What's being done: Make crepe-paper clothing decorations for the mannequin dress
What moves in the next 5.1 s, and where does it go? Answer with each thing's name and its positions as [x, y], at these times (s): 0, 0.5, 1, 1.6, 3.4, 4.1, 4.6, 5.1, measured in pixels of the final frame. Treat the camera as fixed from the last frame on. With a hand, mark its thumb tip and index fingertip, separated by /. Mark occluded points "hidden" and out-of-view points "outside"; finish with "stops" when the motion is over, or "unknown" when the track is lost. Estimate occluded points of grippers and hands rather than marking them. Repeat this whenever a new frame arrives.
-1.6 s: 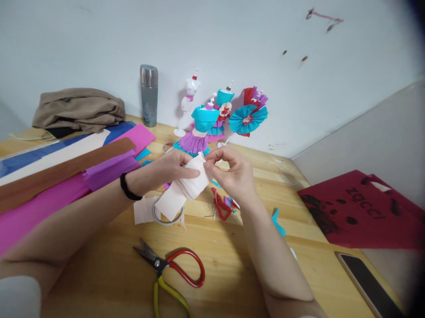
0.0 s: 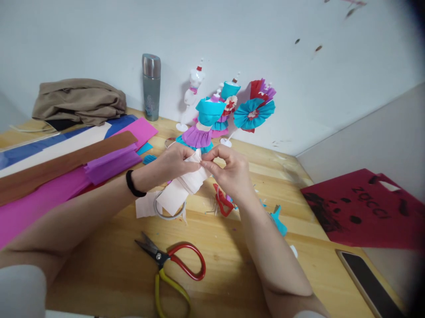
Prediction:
left hand: [202, 165]/[192, 173] [199, 167]/[194, 174] [194, 165]/[188, 172] [202, 169]/[195, 175] [207, 159]/[195, 168] [196, 164]/[193, 165] [197, 161]/[193, 164] [193, 162]/[196, 159]
right hand: [204, 161]/[206, 165] [205, 164]/[204, 166] [208, 161]/[207, 165] [204, 165]/[204, 166] [208, 158]/[200, 153] [204, 163]/[189, 140] [204, 163]/[188, 140] [198, 164]/[195, 132]

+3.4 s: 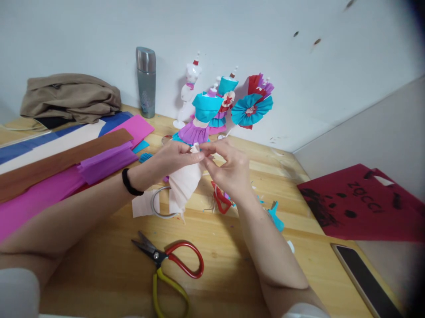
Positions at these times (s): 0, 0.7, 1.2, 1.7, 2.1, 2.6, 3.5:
long pleated pale pink crepe paper: [185, 181] [181, 187] [181, 186] [181, 184] [187, 182] [189, 179] [193, 172]
left hand: [204, 156]/[192, 166] [193, 162]/[189, 163] [193, 159]/[189, 162] [190, 159]/[192, 157] [190, 157]/[193, 156] [191, 154]/[191, 156] [202, 168]/[198, 168]
right hand: [205, 156]/[196, 150] [200, 160]/[184, 136] [201, 160]/[183, 137] [195, 162]/[190, 129] [198, 160]/[196, 129] [197, 160]/[199, 129] [213, 146]/[217, 146]

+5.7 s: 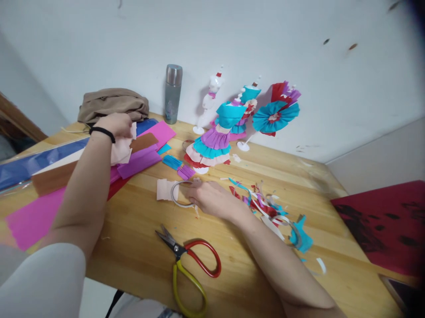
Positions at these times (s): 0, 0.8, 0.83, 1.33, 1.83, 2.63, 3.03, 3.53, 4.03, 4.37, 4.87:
long pleated pale pink crepe paper: hidden [172, 175] [177, 174] [215, 178] [208, 184] [211, 183] [212, 182] [215, 186] [216, 185] [216, 181] [214, 179]
right hand: [196, 195]/[193, 202] [191, 200]/[184, 184] [194, 202]/[185, 181] [231, 156]/[234, 161] [227, 157]/[232, 158] [230, 156]/[232, 156] [229, 157]/[234, 158] [232, 155]/[231, 152] [231, 154]/[234, 155] [237, 150]/[239, 155] [238, 152]/[238, 159]

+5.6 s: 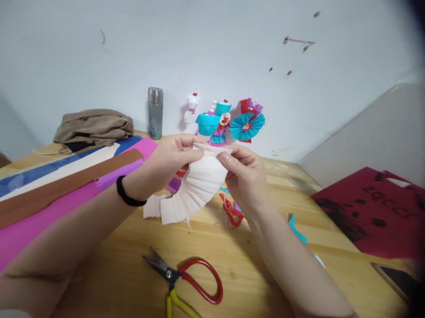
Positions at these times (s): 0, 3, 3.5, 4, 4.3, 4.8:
long pleated pale pink crepe paper: [198, 185] [104, 202] stops
small pale pink crepe paper rectangle: [153, 208] hidden [176, 184] [180, 197] [192, 205] [185, 204]
thin white tape roll: hidden [190, 205] [193, 219] stops
left hand: [207, 158]/[212, 155] [154, 198]/[149, 206] [181, 183]/[176, 183] [188, 188]/[191, 190] [194, 202]/[194, 202] [188, 189]/[192, 184]
right hand: [217, 155]/[220, 157] [205, 214]/[202, 219] [212, 224]/[207, 237] [187, 178]/[188, 180] [194, 176]/[194, 173] [186, 185]/[184, 175]

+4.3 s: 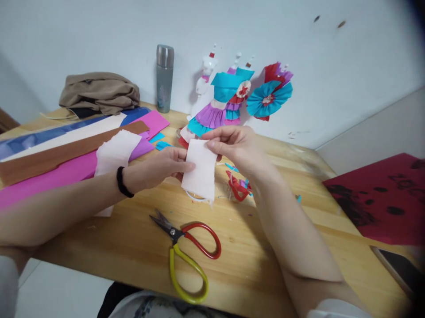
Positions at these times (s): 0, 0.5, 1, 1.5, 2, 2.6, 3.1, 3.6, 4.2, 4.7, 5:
small pale pink crepe paper rectangle: [200, 170] [191, 168] [183, 166] [180, 168] [174, 157] [146, 189] stops
pleated turquoise crepe paper: [168, 150] [168, 150] [168, 150] [168, 150] [168, 150] [168, 150] [168, 150] [176, 144] [198, 149] [196, 145] [196, 145]
left hand: [201, 169]/[200, 171] [197, 155]/[201, 153] [197, 150]/[195, 157] [195, 148]/[190, 159] [184, 145]/[183, 151] unknown
right hand: [203, 144]/[203, 141] [194, 150]/[193, 143] [194, 147]/[201, 149] [197, 145]/[206, 158] [207, 159]/[219, 168] [201, 165]/[208, 172] [199, 169]/[207, 177] [195, 156]/[193, 151] [198, 147]/[194, 135] [196, 152]/[195, 142] [194, 153]/[198, 146]

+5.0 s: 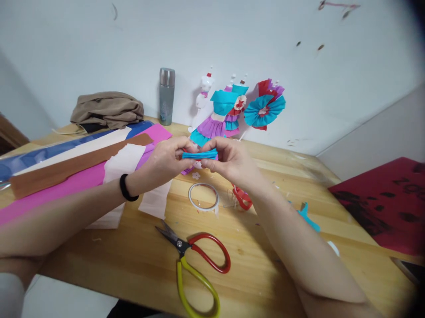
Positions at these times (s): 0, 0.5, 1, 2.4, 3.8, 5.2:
pleated turquoise crepe paper: [200, 155] [200, 154] [202, 152] [196, 156] [194, 156] [189, 158]
pleated purple crepe paper: [187, 170] [187, 170] [187, 170] [187, 170] [192, 163] [189, 166]
left hand: [202, 160]/[194, 157] [201, 159]/[192, 154] [201, 160]/[196, 147] [199, 162]/[193, 142] [201, 171]/[199, 161] [195, 148]/[195, 156]

